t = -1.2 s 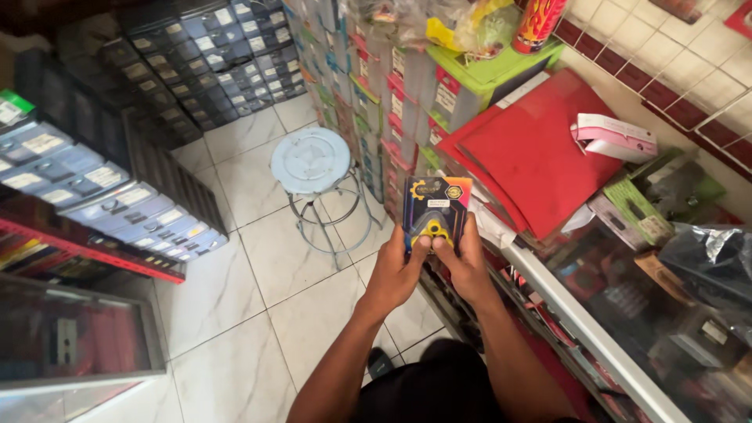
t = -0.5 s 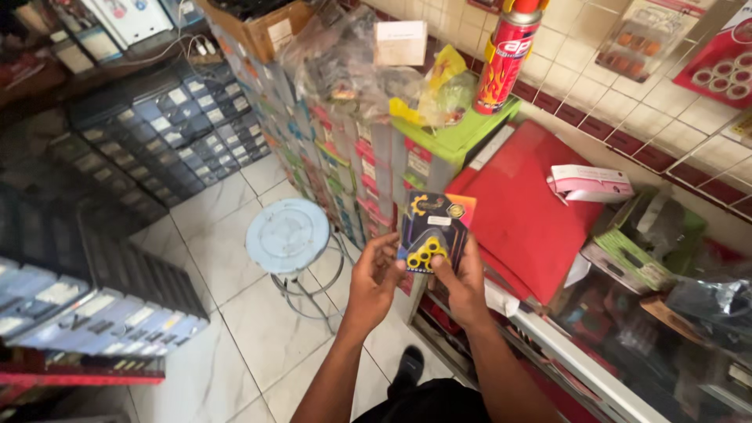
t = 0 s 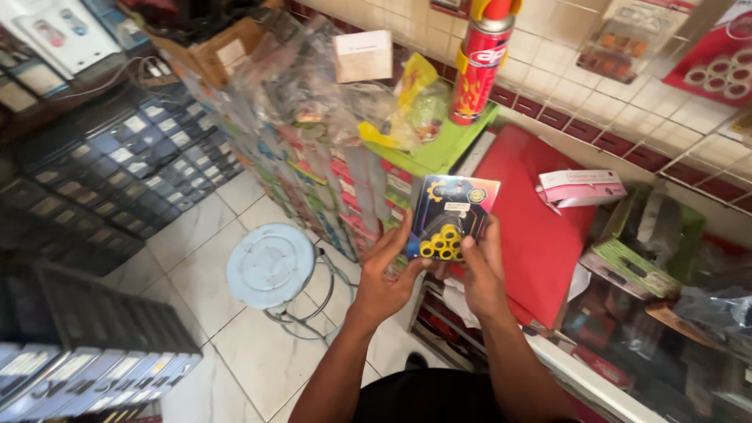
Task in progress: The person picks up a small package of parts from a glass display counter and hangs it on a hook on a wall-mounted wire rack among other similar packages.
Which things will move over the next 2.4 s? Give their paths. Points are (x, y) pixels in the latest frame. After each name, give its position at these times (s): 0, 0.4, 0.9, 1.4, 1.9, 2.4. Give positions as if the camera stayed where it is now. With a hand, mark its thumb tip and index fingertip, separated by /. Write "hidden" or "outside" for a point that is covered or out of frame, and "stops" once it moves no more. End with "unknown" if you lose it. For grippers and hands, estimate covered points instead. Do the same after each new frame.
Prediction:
blister pack of yellow rollers: (451, 220) (482, 193) (472, 149) (463, 118) (454, 112) (470, 92)
left hand: (430, 263)/(411, 211) (452, 234)/(439, 180) (439, 186)/(432, 125) (434, 159)/(424, 101) (429, 153)/(419, 95) (432, 135)/(431, 127)
right hand: (468, 236)/(471, 212) (493, 213)/(495, 187) (471, 173)/(484, 147) (473, 111)/(510, 87) (465, 98)/(487, 84) (487, 77)/(519, 65)

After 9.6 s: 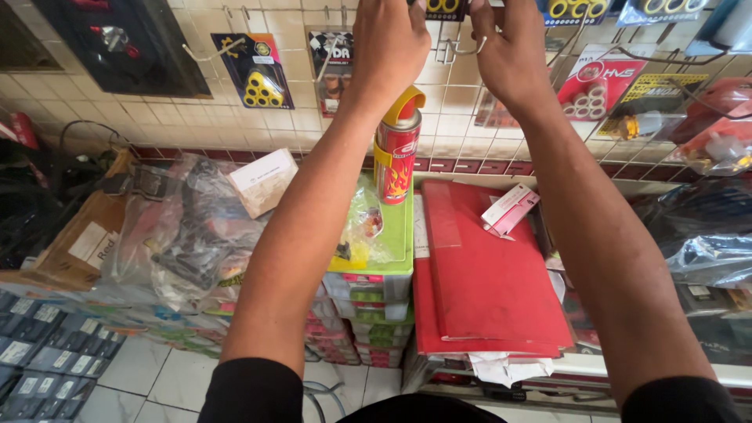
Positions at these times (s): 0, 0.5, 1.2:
left hand: (419, 3)/outside (426, 47)/(397, 7) (453, 200)/(454, 150)
right hand: outside (485, 44)/(492, 10) (465, 209)/(465, 167)

